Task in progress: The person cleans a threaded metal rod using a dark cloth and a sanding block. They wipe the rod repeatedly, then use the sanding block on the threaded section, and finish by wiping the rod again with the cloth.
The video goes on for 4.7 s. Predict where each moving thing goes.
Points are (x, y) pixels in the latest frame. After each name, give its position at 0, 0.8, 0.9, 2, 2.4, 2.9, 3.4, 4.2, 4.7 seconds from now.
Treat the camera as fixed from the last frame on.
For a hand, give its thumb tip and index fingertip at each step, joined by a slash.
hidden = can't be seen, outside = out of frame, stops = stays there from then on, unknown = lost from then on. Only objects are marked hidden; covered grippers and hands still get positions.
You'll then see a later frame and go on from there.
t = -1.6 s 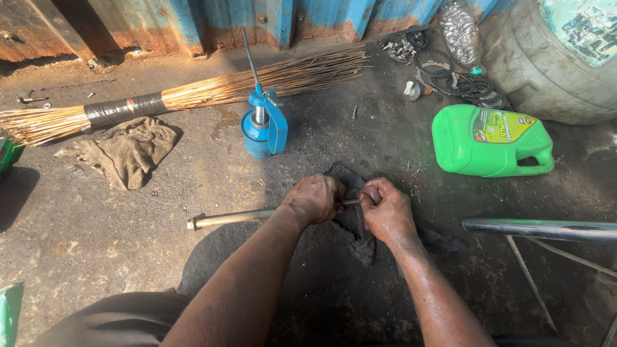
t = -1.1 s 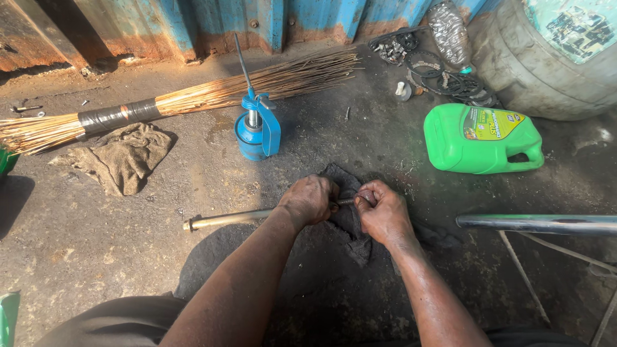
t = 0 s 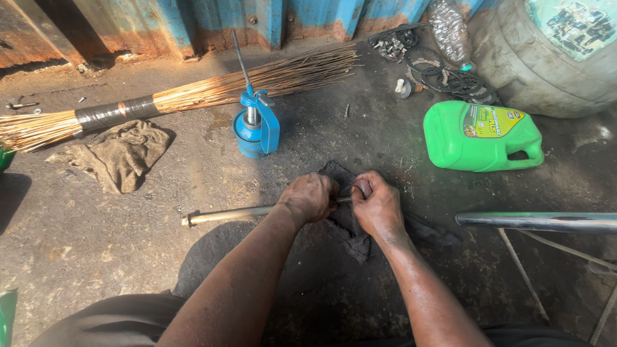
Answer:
threaded metal rod: (267, 210) (268, 208) (267, 207) (389, 119) (391, 179) (370, 172) (362, 179) (360, 184) (361, 192)
red sandpaper piece with blue backing: (362, 189) (368, 195) (367, 191) (506, 157) (463, 151) (375, 194) (361, 221) (355, 222) (357, 231)
left hand: (333, 209)/(335, 196) (332, 206)/(335, 195) (332, 207)/(336, 194) (386, 132)/(395, 128) (398, 136)/(411, 124) (375, 114)/(385, 99) (365, 129)/(374, 112) (358, 135)/(373, 127) (352, 146)/(386, 138)
right hand: (354, 187)/(359, 180) (358, 197)/(360, 195) (357, 193)/(359, 189) (508, 153)/(530, 129) (464, 159)/(482, 138) (379, 199)/(372, 186) (344, 211)/(352, 197) (351, 208)/(371, 156) (346, 230)/(363, 173)

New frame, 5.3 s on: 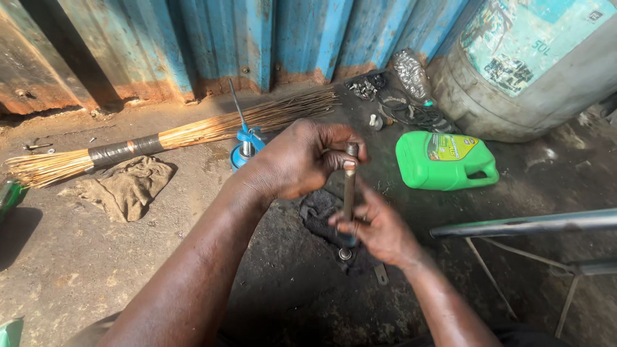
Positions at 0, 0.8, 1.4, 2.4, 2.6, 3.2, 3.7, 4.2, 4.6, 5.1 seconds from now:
threaded metal rod: (349, 200) (345, 202) (358, 206) (364, 203) (363, 205) (371, 206) (374, 201) (359, 178) (360, 169) (366, 169)
red sandpaper piece with blue backing: (348, 235) (345, 196) (352, 253) (375, 259) (375, 259) (375, 259) (375, 259) (361, 234) (390, 197) (361, 193)
left hand: (350, 167)/(363, 159) (329, 187)/(344, 168) (347, 175)/(374, 163) (361, 146)/(379, 133) (358, 146)/(375, 134) (366, 148)/(387, 136) (377, 153)/(395, 126) (364, 135)/(369, 130) (366, 136)/(367, 133) (384, 144)/(360, 149)
right hand: (341, 222)/(355, 170) (340, 203)/(340, 162) (342, 244)/(341, 203) (443, 309)/(429, 246) (475, 345)/(453, 280) outside (466, 324)/(463, 282) (367, 247)/(360, 239) (391, 196)/(384, 196) (353, 195)/(345, 192)

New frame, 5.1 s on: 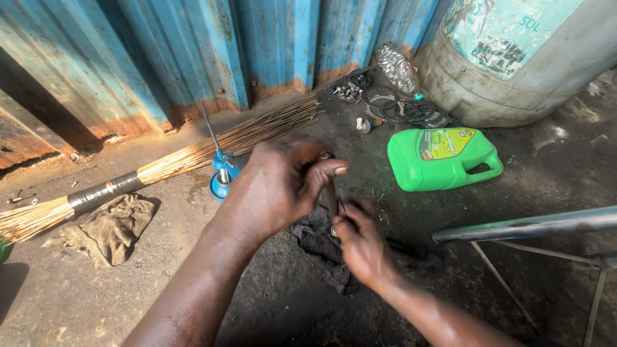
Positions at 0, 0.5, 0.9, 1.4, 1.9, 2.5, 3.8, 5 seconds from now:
threaded metal rod: (331, 198) (334, 196) (338, 179) (341, 203) (342, 204) (335, 201) (331, 203) (285, 187)
red sandpaper piece with blue backing: (344, 212) (330, 220) (329, 220) hidden hidden (328, 227) hidden (283, 204)
left hand: (346, 168)/(324, 175) (345, 175)/(327, 176) (355, 188)/(335, 181) (361, 192)/(331, 184) (355, 191)/(322, 181) (347, 187)/(327, 183) (329, 181)/(305, 181) (292, 174)/(283, 165)
right hand: (337, 214)/(331, 210) (307, 251)/(346, 186) (296, 254)/(348, 188) (297, 252)/(353, 192) (299, 251)/(357, 190) (295, 259)/(353, 186) (314, 250)/(335, 192) (264, 226)/(299, 172)

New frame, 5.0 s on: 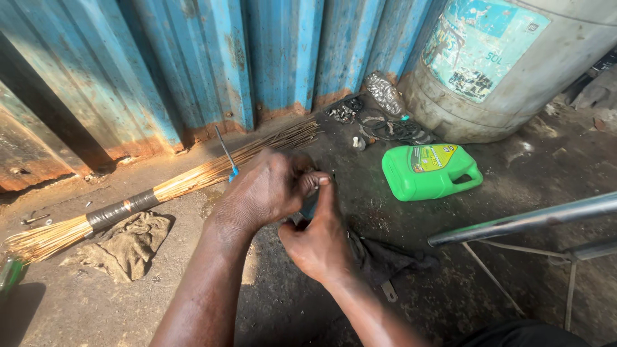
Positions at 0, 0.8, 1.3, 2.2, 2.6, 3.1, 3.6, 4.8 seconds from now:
threaded metal rod: (314, 191) (324, 209) (333, 218) (335, 220) (325, 201) (316, 193) (310, 191) (335, 196)
red sandpaper piece with blue backing: (308, 207) (290, 200) (298, 208) (297, 206) (306, 210) (293, 200) (298, 205) (338, 235)
left hand: (322, 179)/(311, 173) (309, 174)/(295, 171) (307, 188)/(311, 181) (313, 185)/(310, 178) (313, 180)/(310, 174) (307, 180)/(307, 173) (302, 182)/(307, 170) (331, 169)/(329, 160)
right hand: (289, 228)/(317, 181) (278, 221)/(314, 164) (274, 227)/(323, 178) (285, 228)/(322, 178) (283, 224)/(330, 184) (284, 228)/(315, 174) (285, 229)/(315, 178) (317, 241)/(344, 208)

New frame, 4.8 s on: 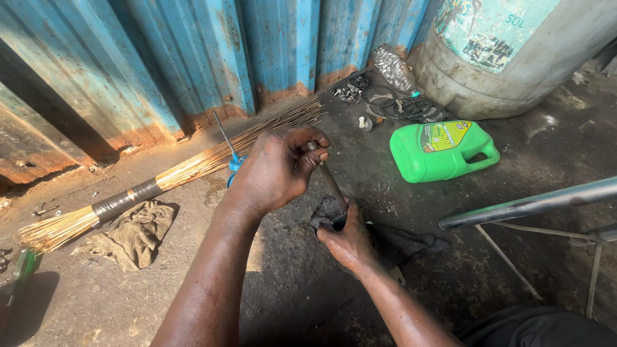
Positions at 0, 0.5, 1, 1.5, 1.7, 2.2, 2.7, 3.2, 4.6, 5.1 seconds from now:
threaded metal rod: (332, 184) (325, 187) (327, 191) (336, 190) (334, 186) (333, 193) (347, 207) (344, 199) (335, 192) (343, 203)
red sandpaper piece with blue backing: (340, 223) (339, 228) (339, 229) (361, 234) (353, 226) (353, 224) hidden hidden hidden (351, 223)
left hand: (326, 155)/(324, 145) (319, 159)/(319, 147) (318, 162)/(321, 151) (328, 161)/(334, 151) (323, 132)/(327, 148) (298, 121)/(309, 157) (321, 142)/(317, 181) (309, 140)/(317, 172) (297, 140)/(307, 162) (308, 135)/(320, 180)
right hand: (318, 231)/(347, 194) (322, 231)/(347, 194) (317, 233)/(352, 195) (350, 242)/(348, 199) (344, 236)/(347, 193) (355, 236)/(353, 201) (345, 233)/(350, 196) (332, 241)/(352, 196) (328, 248)/(360, 200) (341, 234)/(343, 205)

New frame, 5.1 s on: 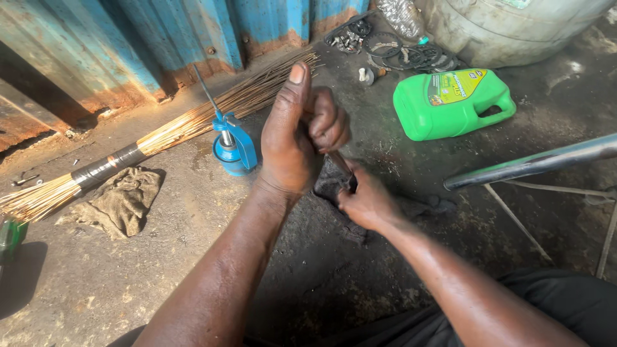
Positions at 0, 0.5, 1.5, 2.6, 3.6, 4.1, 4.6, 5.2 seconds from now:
threaded metal rod: (335, 157) (317, 149) (323, 161) (314, 157) (316, 158) (309, 155) (308, 149) (310, 153)
red sandpaper piece with blue backing: (351, 184) (330, 195) hidden hidden (324, 193) (320, 193) (315, 194) (329, 211)
left hand: (289, 71)/(308, 131) (262, 67)/(286, 117) (267, 67)/(293, 133) (270, 66)/(281, 124) (259, 68)/(280, 130) (232, 63)/(263, 126) (238, 65)/(266, 123) (243, 66)/(271, 121)
right hand: (340, 196)/(342, 166) (322, 203)/(339, 144) (320, 210)/(348, 150) (305, 218)/(340, 151) (309, 228)/(333, 157) (313, 215)/(342, 156) (301, 228)/(331, 156) (311, 220)/(342, 168)

